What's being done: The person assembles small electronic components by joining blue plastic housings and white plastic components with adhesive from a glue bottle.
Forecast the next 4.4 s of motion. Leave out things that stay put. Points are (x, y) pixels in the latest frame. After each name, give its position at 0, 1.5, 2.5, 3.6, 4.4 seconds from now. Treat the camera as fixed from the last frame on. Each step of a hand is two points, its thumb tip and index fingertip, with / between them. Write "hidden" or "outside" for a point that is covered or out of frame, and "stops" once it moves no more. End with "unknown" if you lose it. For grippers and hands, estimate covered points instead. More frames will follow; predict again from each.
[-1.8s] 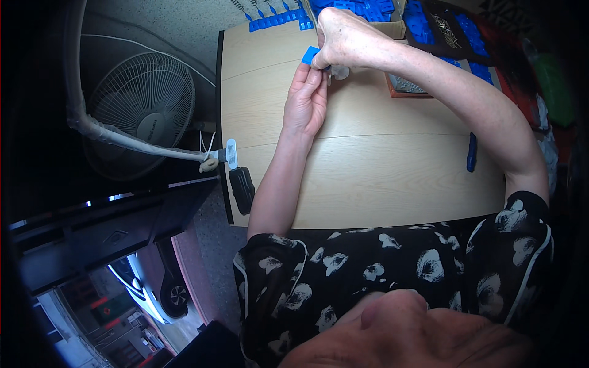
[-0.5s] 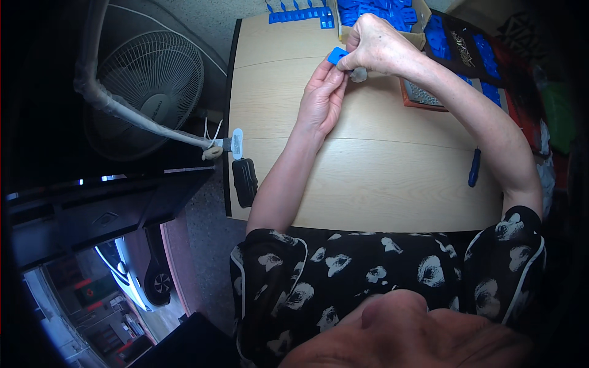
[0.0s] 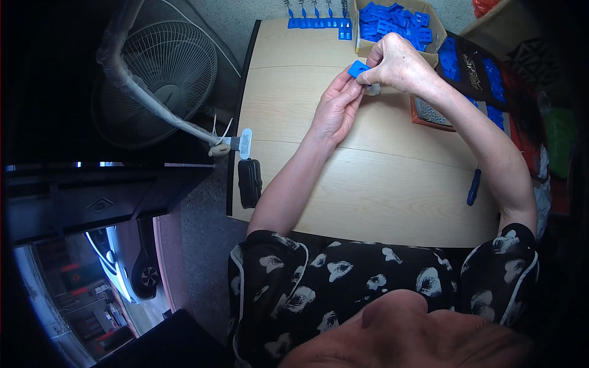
blue plastic housing: (359, 72) (384, 100) (397, 123) (395, 127) (393, 134)
blue cover plate with round hole: (359, 70) (384, 99) (398, 122) (396, 127) (394, 134)
left hand: (356, 83)/(356, 66) (374, 105)/(381, 88) (391, 125)/(395, 106) (391, 134)/(393, 116) (386, 134)/(391, 126)
right hand: (366, 79)/(379, 71) (407, 102)/(402, 104) (410, 122)/(403, 124) (401, 137)/(401, 132) (396, 148)/(400, 143)

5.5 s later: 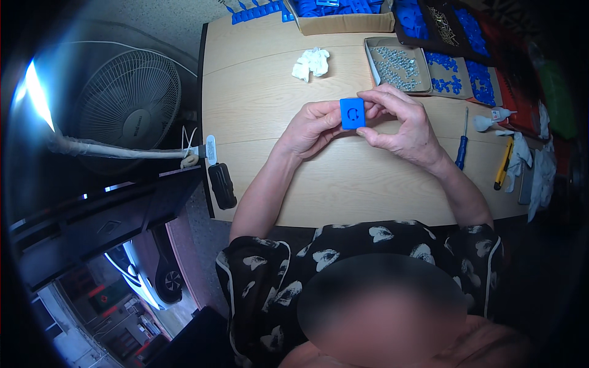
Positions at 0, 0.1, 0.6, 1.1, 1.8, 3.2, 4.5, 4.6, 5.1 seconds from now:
blue plastic housing: (352, 114) (352, 115) (351, 124) (352, 126) (354, 130) (333, 113) (358, 104) (362, 105) (368, 107)
blue cover plate with round hole: (352, 113) (353, 114) (353, 123) (353, 125) (355, 129) (335, 111) (359, 103) (363, 104) (369, 106)
yellow utility knife: (503, 164) (503, 164) (503, 164) (503, 164) (503, 164) (503, 164) (518, 178) (502, 174) (409, 161)
left hand: (338, 110)/(358, 105) (339, 111)/(359, 107) (340, 118)/(358, 115) (343, 123)/(358, 121) (344, 126)/(359, 122) (325, 110)/(338, 95) (350, 107)/(357, 96) (352, 108)/(360, 99) (360, 110)/(365, 101)
right hand: (367, 131)/(360, 98) (368, 132)/(361, 101) (370, 138)/(362, 110) (369, 140)/(362, 112) (370, 144)/(364, 116) (491, 155)/(483, 152) (502, 178)/(505, 169) (485, 182)/(493, 164) (411, 172)/(417, 149)

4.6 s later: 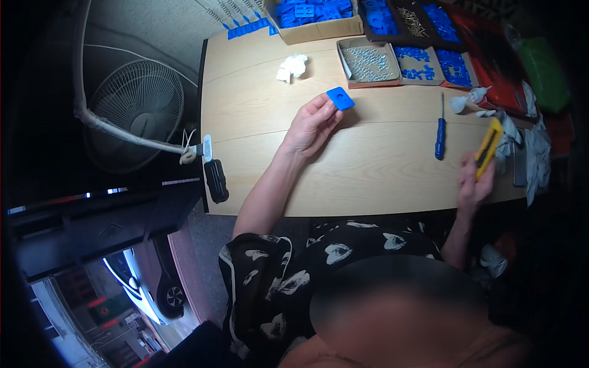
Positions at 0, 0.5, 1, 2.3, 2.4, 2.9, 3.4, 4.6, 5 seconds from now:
blue plastic housing: (340, 99) (346, 101) (348, 102) (350, 103) (345, 103) (347, 107) (351, 114) (352, 118) (335, 113)
blue cover plate with round hole: (341, 98) (346, 100) (348, 101) (354, 103) (348, 103) (350, 104) (353, 111) (363, 116) (363, 116)
yellow utility knife: (487, 148) (385, 141) (385, 141) (381, 135) (380, 137) (451, 134) (455, 137) (396, 136) (481, 144)
blue-handled screwdriver: (441, 128) (441, 128) (441, 128) (441, 128) (441, 128) (441, 128) (466, 137) (460, 132) (460, 132)
left hand: (331, 102)/(338, 95) (338, 104)/(343, 96) (339, 104)/(343, 96) (351, 114)/(345, 101) (346, 111)/(340, 99) (343, 109)/(344, 102) (347, 112)/(350, 111) (347, 117)/(349, 112) (326, 113)/(332, 108)
right hand: (471, 160)/(477, 143) (392, 156)/(393, 131) (391, 157)/(393, 133) (388, 153)/(390, 129) (387, 154)/(391, 131) (455, 147)/(456, 141) (454, 155)/(457, 145) (401, 149)/(407, 139) (475, 159)/(484, 149)

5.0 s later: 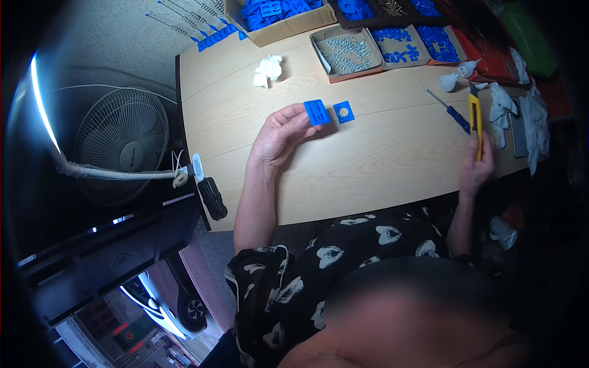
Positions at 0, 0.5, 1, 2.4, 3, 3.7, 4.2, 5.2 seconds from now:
blue plastic housing: (317, 112) (313, 112) (325, 108) (281, 128) (280, 121) stops
blue cover plate with round hole: (344, 112) (344, 112) (344, 112) (355, 120) (355, 124) (359, 124) stops
left hand: (306, 114)/(313, 108) (303, 113)/(313, 108) (315, 108)/(323, 103) (278, 131)/(280, 113) (288, 132)/(275, 117) (343, 125)/(342, 119) (341, 129)/(341, 123) (343, 123)/(341, 117)
right hand: (472, 137)/(480, 126) (474, 124)/(480, 112) (368, 111)/(362, 105) (369, 129)/(355, 108) (366, 129)/(358, 113) (366, 132)/(364, 115) stops

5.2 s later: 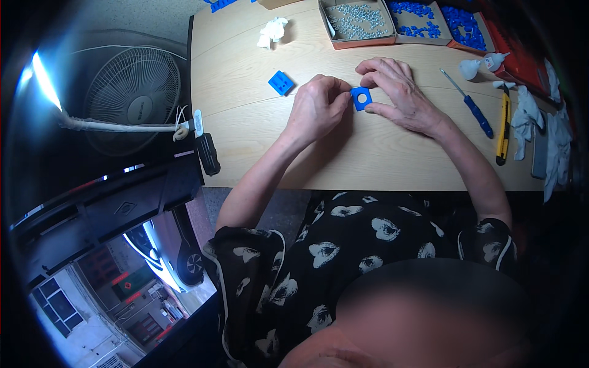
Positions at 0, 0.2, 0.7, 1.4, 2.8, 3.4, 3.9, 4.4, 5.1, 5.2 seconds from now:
blue cover plate with round hole: (362, 98) (362, 99) (362, 95) (364, 84) (359, 63) (365, 59) (365, 60) (364, 63) (367, 59) (366, 59)
crumpled white tissue: (272, 32) (272, 32) (272, 32) (272, 32) (334, 55) (344, 69) (334, 65) (332, 67) (343, 72) (343, 72)
left hand: (344, 93)/(344, 87) (347, 91)/(346, 92) (347, 87)/(343, 83) (331, 74)/(334, 70) (335, 74)/(339, 62) (341, 87)/(342, 77) (331, 80)/(329, 65) (338, 85)/(338, 70) (339, 90)/(335, 77) (340, 90)/(336, 77)
right hand: (369, 107)/(371, 89) (369, 107)/(371, 89) (375, 100)/(374, 79) (377, 84)/(376, 92) (370, 67)/(367, 70) (375, 64)/(372, 65) (379, 66)/(373, 65) (377, 69)/(371, 67) (380, 64)/(377, 67) (380, 65)/(377, 67)

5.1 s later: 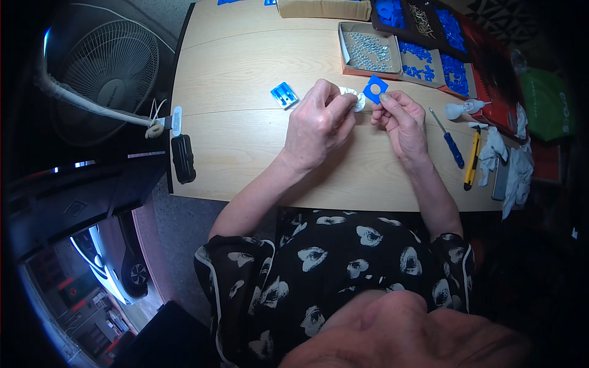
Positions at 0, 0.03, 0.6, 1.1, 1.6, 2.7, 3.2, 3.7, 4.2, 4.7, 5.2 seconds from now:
blue cover plate with round hole: (375, 89) (375, 89) (379, 87) (377, 99) (376, 114) (368, 116) (370, 130) (368, 125) (359, 117) (356, 115) (357, 111)
yellow utility knife: (472, 159) (472, 159) (472, 159) (472, 159) (472, 159) (480, 168) (408, 139) (407, 137) (405, 125) (388, 134) (389, 133)
crumpled white tissue: (353, 98) (354, 98) (359, 109) (263, 60) stops
left hand: (349, 113)/(351, 101) (349, 113)/(351, 101) (350, 117)/(353, 106) (353, 113)/(357, 85) (368, 131)/(373, 101) (360, 131)/(363, 104) (366, 143)/(370, 115) (364, 140)/(369, 113) (357, 130)/(362, 104) (351, 121)/(360, 103) (354, 118)/(361, 99)
right hand: (386, 97)/(382, 98) (386, 97)/(382, 99) (390, 95)/(384, 96) (388, 107)/(379, 106) (387, 119)/(373, 120) (474, 173)/(482, 156) (423, 154)/(417, 126) (420, 153)/(413, 126) (411, 148)/(412, 119) (398, 153)/(400, 123) (399, 151)/(401, 121)

